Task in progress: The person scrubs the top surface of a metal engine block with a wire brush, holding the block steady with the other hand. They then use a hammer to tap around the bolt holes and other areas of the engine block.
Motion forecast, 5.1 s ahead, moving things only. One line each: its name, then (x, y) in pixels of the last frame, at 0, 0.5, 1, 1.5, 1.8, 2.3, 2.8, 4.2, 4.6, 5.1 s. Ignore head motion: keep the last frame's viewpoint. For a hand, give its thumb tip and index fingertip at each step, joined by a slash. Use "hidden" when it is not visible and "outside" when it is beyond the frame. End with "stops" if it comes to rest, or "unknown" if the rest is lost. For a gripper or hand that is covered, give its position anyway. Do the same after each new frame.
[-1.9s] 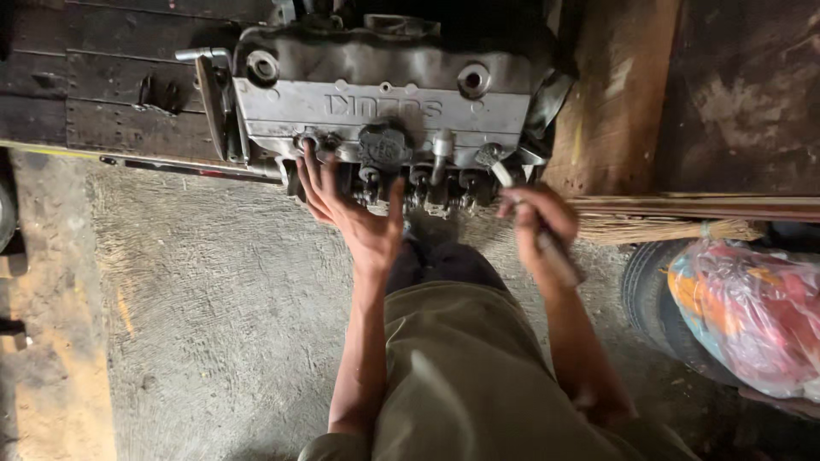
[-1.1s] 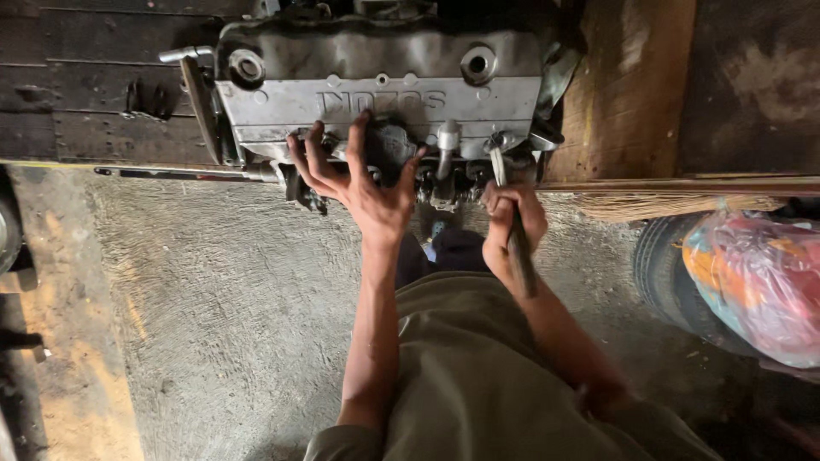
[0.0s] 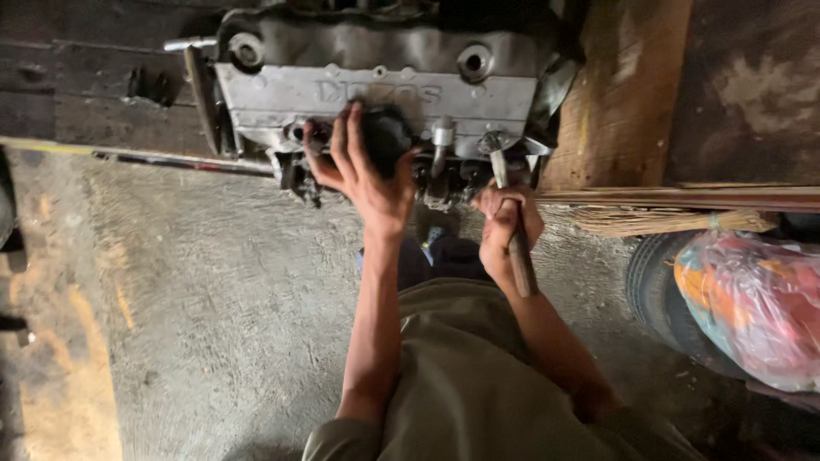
wooden-handled wire brush: (512, 220) (562, 220) (522, 235) (533, 223) (543, 216) (521, 228) (556, 217) (491, 240) (490, 233) (499, 231)
left hand: (414, 142)/(350, 114) (415, 143)/(359, 116) (411, 159)/(356, 130) (410, 154)/(352, 127) (408, 155)/(352, 127) (409, 154)/(353, 126) (408, 158)/(351, 125) (406, 154)/(350, 128) (408, 150)/(349, 125) (401, 153)/(353, 127)
right hand: (502, 209)/(497, 214) (556, 205)/(546, 211) (515, 223)/(501, 221) (528, 207)/(515, 217) (535, 200)/(528, 215) (520, 209)/(504, 210) (554, 205)/(535, 205) (473, 222)/(477, 219) (471, 218)/(469, 215) (485, 210)/(484, 205)

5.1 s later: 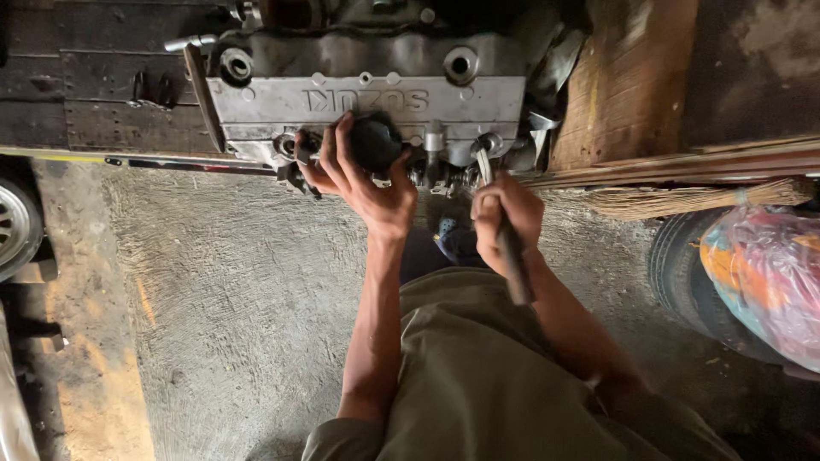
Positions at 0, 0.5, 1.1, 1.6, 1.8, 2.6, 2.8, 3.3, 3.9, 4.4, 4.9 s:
wooden-handled wire brush: (502, 223) (540, 215) (501, 214) (557, 203) (512, 219) (544, 233) (522, 244) (573, 214) (500, 236) (488, 241) (470, 247)
right hand: (488, 201)/(487, 196) (523, 192)/(514, 200) (489, 195)/(481, 203) (527, 179)/(515, 180) (497, 193)/(491, 201) (514, 210)/(508, 221) (507, 213)/(498, 227) (558, 202)/(548, 185) (463, 221)/(469, 227) (454, 229)/(459, 228) (439, 233)/(442, 227)

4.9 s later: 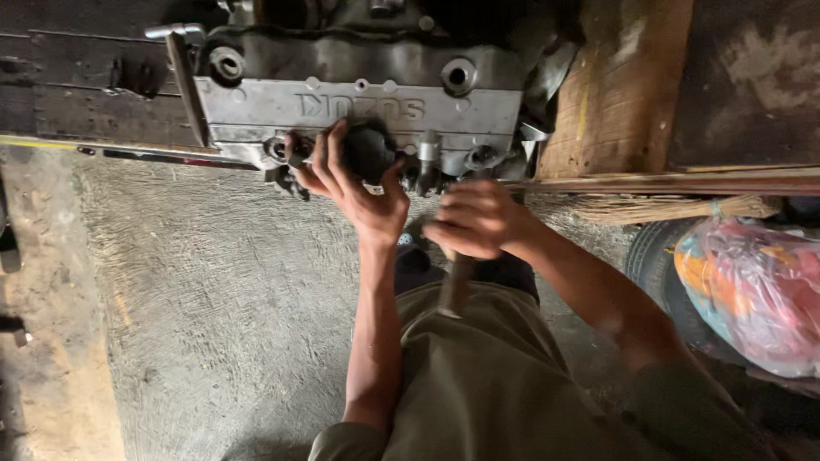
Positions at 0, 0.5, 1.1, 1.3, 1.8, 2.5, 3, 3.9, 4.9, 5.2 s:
wooden-handled wire brush: (463, 246) (467, 235) (453, 231) (486, 237) (468, 235) (478, 237) (446, 227) (478, 234) (524, 219) (518, 224)
right hand: (432, 233)/(435, 226) (434, 220)/(437, 218) (426, 217)/(432, 211) (452, 223)/(454, 222) (438, 217)/(437, 214) (442, 228)/(444, 222) (422, 216)/(423, 207) (443, 219)/(447, 220) (506, 186)/(495, 209) (519, 184)/(501, 201)

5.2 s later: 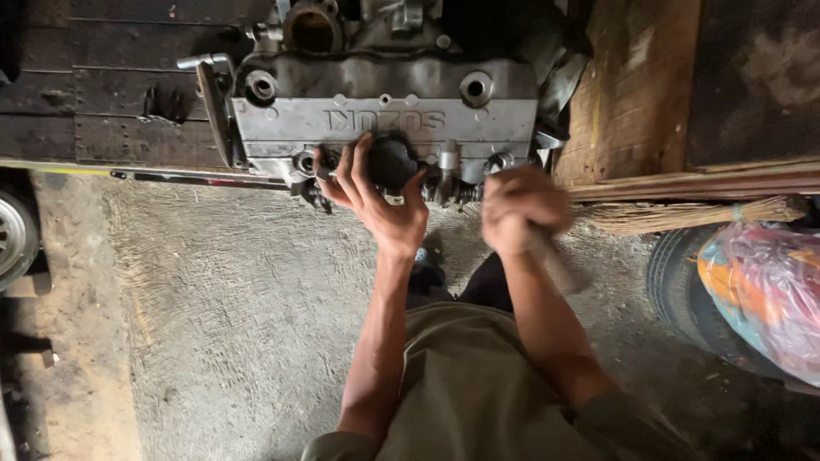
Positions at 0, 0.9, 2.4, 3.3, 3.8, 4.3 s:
wooden-handled wire brush: (537, 230) (567, 214) (594, 192) (586, 182) (566, 225) (586, 171)
right hand: (538, 192)/(520, 209) (544, 184)/(531, 203) (577, 173)/(571, 194) (567, 164)/(562, 181) (548, 193)/(540, 209) (560, 149)/(562, 163)

